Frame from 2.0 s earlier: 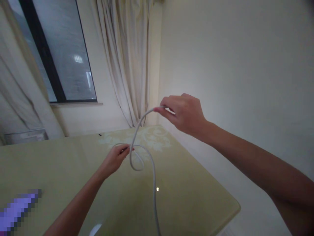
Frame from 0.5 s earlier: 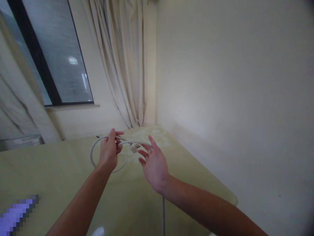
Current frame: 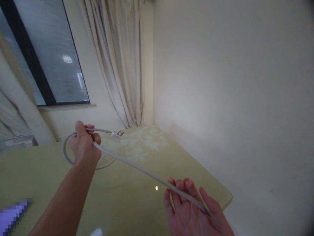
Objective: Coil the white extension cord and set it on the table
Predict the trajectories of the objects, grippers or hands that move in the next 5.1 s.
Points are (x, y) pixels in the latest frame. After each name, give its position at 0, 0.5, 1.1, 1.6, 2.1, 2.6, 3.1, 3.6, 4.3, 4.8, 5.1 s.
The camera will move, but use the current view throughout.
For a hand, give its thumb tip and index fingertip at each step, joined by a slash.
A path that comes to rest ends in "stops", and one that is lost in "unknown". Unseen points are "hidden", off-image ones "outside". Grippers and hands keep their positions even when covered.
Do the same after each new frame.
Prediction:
white extension cord: (110, 154) (145, 167) (136, 177) (130, 159) (127, 159) (132, 150) (135, 153) (120, 177) (93, 140) (118, 152) (114, 159)
right hand: (201, 187)/(190, 185) (192, 133)/(200, 140) (171, 130)/(177, 130) (169, 115)/(168, 117) (161, 105)/(161, 109) (152, 120)/(150, 123) (138, 134)/(138, 132) (142, 140)/(142, 141) (137, 127)/(144, 131) (130, 135)/(128, 139) (128, 138)/(125, 142)

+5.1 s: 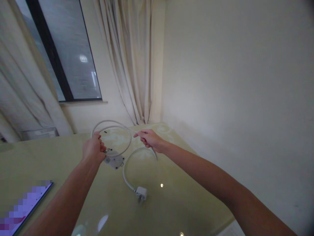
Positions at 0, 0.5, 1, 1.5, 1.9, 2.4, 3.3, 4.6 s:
white extension cord: (124, 154) (124, 158) (125, 157) (118, 151) (129, 153) (127, 141) (133, 146) (134, 144)
right hand: (137, 134)/(134, 138) (133, 143)/(134, 151) (131, 157)/(127, 158) (134, 148)/(132, 151) (134, 145)/(138, 146) (156, 126)/(157, 131) (156, 127)/(147, 126) (150, 125)/(152, 134)

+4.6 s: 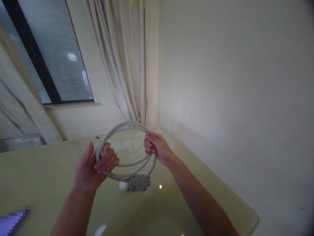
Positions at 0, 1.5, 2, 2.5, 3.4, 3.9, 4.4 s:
white extension cord: (128, 157) (131, 139) (99, 124) (114, 128) (73, 192) (120, 156) (128, 170)
left hand: (99, 142)/(106, 155) (94, 111)/(104, 125) (14, 86)/(32, 104) (73, 117)/(68, 141) (110, 125)/(110, 131) (111, 137)/(115, 135) (128, 144)/(130, 145)
right hand: (147, 133)/(150, 143) (143, 119)/(142, 127) (156, 118)/(155, 127) (130, 133)/(129, 144) (111, 135)/(111, 128) (131, 130)/(119, 142) (133, 147)/(142, 124)

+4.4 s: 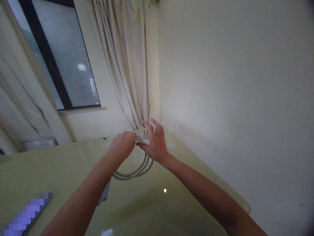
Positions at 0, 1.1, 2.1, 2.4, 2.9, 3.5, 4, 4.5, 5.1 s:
white extension cord: (132, 161) (159, 149) (166, 152) (166, 152) (166, 152) (166, 152) (166, 152) (165, 154) (153, 160)
left hand: (132, 141)/(133, 142) (148, 145)/(143, 136) (145, 198)/(148, 186) (149, 203)/(153, 193) unknown
right hand: (135, 143)/(143, 123) (160, 136)/(160, 139) (147, 185)/(144, 174) (144, 198)/(138, 187) (152, 200)/(149, 198) (152, 188)/(151, 189) (167, 145)/(166, 144) (168, 148)/(169, 144) (148, 144)/(148, 144)

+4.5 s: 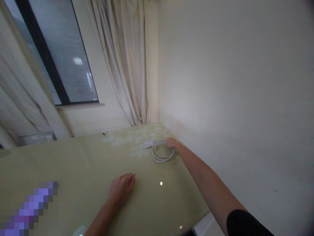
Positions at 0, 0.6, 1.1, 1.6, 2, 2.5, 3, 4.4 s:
white extension cord: (161, 149) (150, 154) (138, 158) (142, 140) (149, 139) (152, 143) (159, 141) (142, 160)
left hand: (134, 176)/(130, 186) (143, 139)/(142, 140) (138, 145)/(132, 144) (107, 149)/(97, 160) (114, 157)/(109, 167) (133, 154)/(130, 148) (148, 130)/(149, 137) (144, 138)/(145, 137)
right hand: (164, 144)/(165, 141) (145, 139)/(146, 139) (134, 145)/(144, 146) (153, 120)/(158, 124) (164, 135)/(164, 131) (167, 131)/(163, 129) (186, 124)/(179, 125) (156, 150)/(151, 148)

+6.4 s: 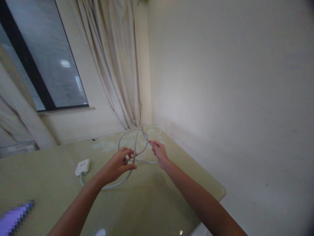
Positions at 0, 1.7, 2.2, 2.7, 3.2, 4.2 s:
white extension cord: (130, 154) (138, 181) (138, 176) (138, 175) (148, 169) (152, 169)
left hand: (137, 166)/(136, 158) (130, 194)/(133, 188) (122, 184)/(125, 177) (108, 203)/(105, 194) (112, 169)/(107, 167) (147, 157)/(142, 160)
right hand: (151, 141)/(148, 142) (141, 190)/(138, 185) (131, 191)/(122, 184) (149, 152)/(148, 153) (161, 155)/(161, 157) (164, 157)/(164, 158)

